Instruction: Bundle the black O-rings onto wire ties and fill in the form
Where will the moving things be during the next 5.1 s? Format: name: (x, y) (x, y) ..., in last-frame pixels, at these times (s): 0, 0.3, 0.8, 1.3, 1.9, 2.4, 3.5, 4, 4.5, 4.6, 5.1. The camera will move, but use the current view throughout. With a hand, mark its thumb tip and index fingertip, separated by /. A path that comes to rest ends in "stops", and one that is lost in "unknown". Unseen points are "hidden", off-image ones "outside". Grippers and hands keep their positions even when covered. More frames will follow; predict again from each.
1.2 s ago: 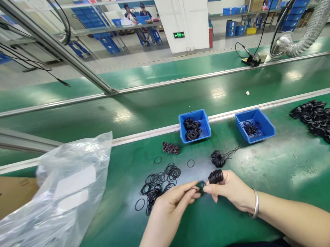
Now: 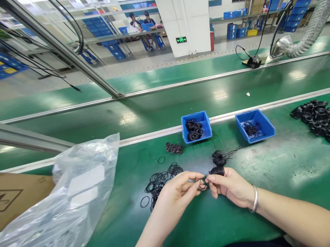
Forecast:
single black O-ring: (203, 183) (208, 176) hidden hidden hidden hidden hidden hidden hidden hidden hidden
single black O-ring: hidden hidden hidden hidden (166, 171) (206, 187) hidden hidden hidden hidden hidden
left hand: (200, 184)/(204, 181) (200, 179)/(206, 175) (159, 167)/(161, 163) (169, 169)/(169, 173) (164, 170)/(162, 174) (203, 187)/(201, 192) (167, 166)/(167, 165) (166, 164)/(167, 169) (200, 181)/(204, 187) (201, 182)/(205, 187) (173, 169)/(174, 170)
right hand: (209, 178)/(209, 185) (210, 179)/(205, 185) (209, 181)/(208, 185) (207, 185)/(211, 193) (207, 188)/(213, 195) (208, 180)/(211, 190) (207, 186)/(207, 188) (207, 185)/(208, 190) (208, 184)/(207, 188) (208, 184)/(209, 189) (207, 186)/(207, 191)

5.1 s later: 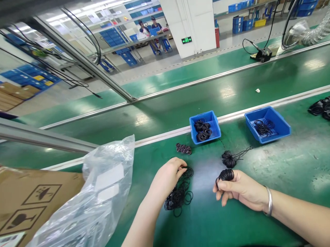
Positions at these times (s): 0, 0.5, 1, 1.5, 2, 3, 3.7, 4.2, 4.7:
stack of black O-rings: (226, 176) (225, 176) (225, 176) (225, 177) (225, 177) (226, 179) (227, 187) (230, 194) (222, 199)
left hand: (184, 168)/(185, 170) (183, 171)/(185, 175) (175, 171)/(179, 172) (175, 172)/(179, 171) (173, 168)/(175, 169) (212, 184)/(215, 183) (227, 193)/(235, 171) (229, 199)/(241, 191) (230, 201)/(238, 194)
right hand: (219, 188)/(218, 191) (218, 187)/(219, 193) (218, 188)/(220, 194) (218, 190)/(220, 194) (218, 189)/(220, 194) (219, 192)/(218, 193) (218, 211)/(213, 200) (215, 212)/(214, 198) (213, 216)/(208, 201)

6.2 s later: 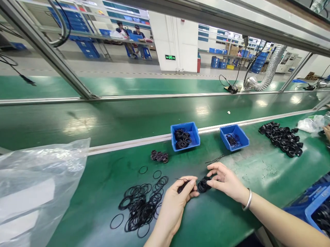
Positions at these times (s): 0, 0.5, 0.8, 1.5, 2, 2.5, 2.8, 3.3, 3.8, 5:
stack of black O-rings: (183, 187) (188, 191) (186, 188) (194, 190) (206, 185) (209, 185) (210, 197) (208, 210) hidden hidden
O-ring bundle on a wire tie: (203, 185) (205, 190) (220, 182) (222, 189) (216, 197) (217, 197) (218, 203) (211, 209) (209, 219) (209, 217)
left hand: (197, 180)/(197, 181) (195, 181)/(194, 180) (191, 177)/(193, 176) (211, 186)/(210, 187) (198, 167)/(204, 165) (202, 175)/(212, 170) (207, 188)/(213, 181) (209, 200)/(209, 206) (217, 212)/(210, 210) (217, 207)/(212, 206)
right hand: (208, 183)/(207, 171) (208, 183)/(205, 183) (222, 177)/(219, 182) (223, 183)/(220, 190) (219, 186)/(215, 192) (219, 185)/(213, 189) (222, 189)/(218, 200) (217, 203)/(220, 203) (219, 207)/(217, 209) (226, 208)/(221, 211)

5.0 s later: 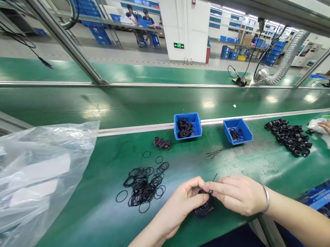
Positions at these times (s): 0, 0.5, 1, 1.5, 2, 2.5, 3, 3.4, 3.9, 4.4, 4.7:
O-ring bundle on a wire tie: (203, 204) (205, 188) (197, 181) (200, 180) (197, 180) (203, 190) (192, 169) (189, 128) stops
bunch of black O-rings: (141, 191) (141, 191) (141, 191) (141, 191) (141, 191) (141, 191) (141, 191) (141, 191) (141, 191) (141, 191) (139, 199)
left hand: (211, 196)/(207, 194) (206, 196)/(209, 191) (200, 183)/(206, 183) (201, 188)/(207, 186) (199, 185)/(204, 189) (202, 198)/(209, 201) (192, 154)/(191, 150) (189, 118)/(187, 116) (171, 120)/(169, 113) (143, 197)/(130, 198) (144, 197)/(135, 194)
right hand: (220, 198)/(215, 200) (215, 186)/(218, 189) (213, 193)/(209, 177) (212, 186)/(210, 192) (209, 190)/(209, 181) (212, 199)/(220, 197) (218, 185)/(219, 198) (216, 175)/(222, 189) (214, 187)/(225, 200) (202, 195)/(213, 202) (184, 198)/(186, 198)

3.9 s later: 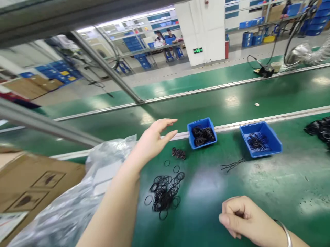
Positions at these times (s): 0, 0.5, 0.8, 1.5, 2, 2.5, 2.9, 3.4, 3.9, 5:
bunch of black O-rings: (163, 198) (163, 198) (164, 202) (166, 207) (164, 203) (161, 199) (169, 197) (171, 199) (170, 201) (178, 225)
left hand: (179, 134)/(179, 125) (163, 205)/(155, 202) (165, 204)/(159, 199) (163, 208)/(163, 205) (162, 208)/(164, 198) (155, 206)/(159, 192) (164, 202)/(168, 187) (164, 205)/(170, 191) (162, 206)/(168, 192) (175, 226)/(180, 217)
right hand: (220, 221)/(239, 235) (214, 217)/(228, 228) (195, 216)/(198, 217) (172, 196)/(171, 195) (184, 192)/(188, 190) (189, 198)/(187, 193) (179, 201)/(176, 196) (176, 206)/(177, 205) (176, 210)/(175, 206) (181, 219)/(183, 217)

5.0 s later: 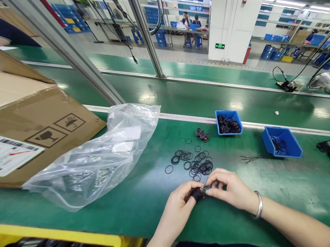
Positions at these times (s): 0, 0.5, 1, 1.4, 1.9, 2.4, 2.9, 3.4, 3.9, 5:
bunch of black O-rings: (197, 194) (199, 180) (205, 176) (209, 176) (213, 180) (176, 188) (183, 192) (194, 192) (213, 180) (226, 170)
single black O-ring: hidden hidden hidden hidden hidden (208, 168) (208, 176) (207, 179) (219, 177) hidden
left hand: (198, 193)/(204, 187) (199, 180)/(202, 179) (202, 180)/(209, 166) (210, 178)/(213, 167) (218, 179)/(219, 169) (181, 191)/(184, 181) (170, 197)/(184, 190) (197, 190)/(202, 187) (218, 178)/(216, 177) (223, 168)/(233, 165)
right hand: (208, 187)/(209, 187) (207, 174)/(204, 167) (209, 174)/(206, 171) (214, 177)/(212, 170) (219, 179)/(214, 175) (208, 167)/(206, 163) (208, 172)/(209, 174) (208, 174)/(211, 177) (221, 173)/(218, 176) (232, 175)/(233, 174)

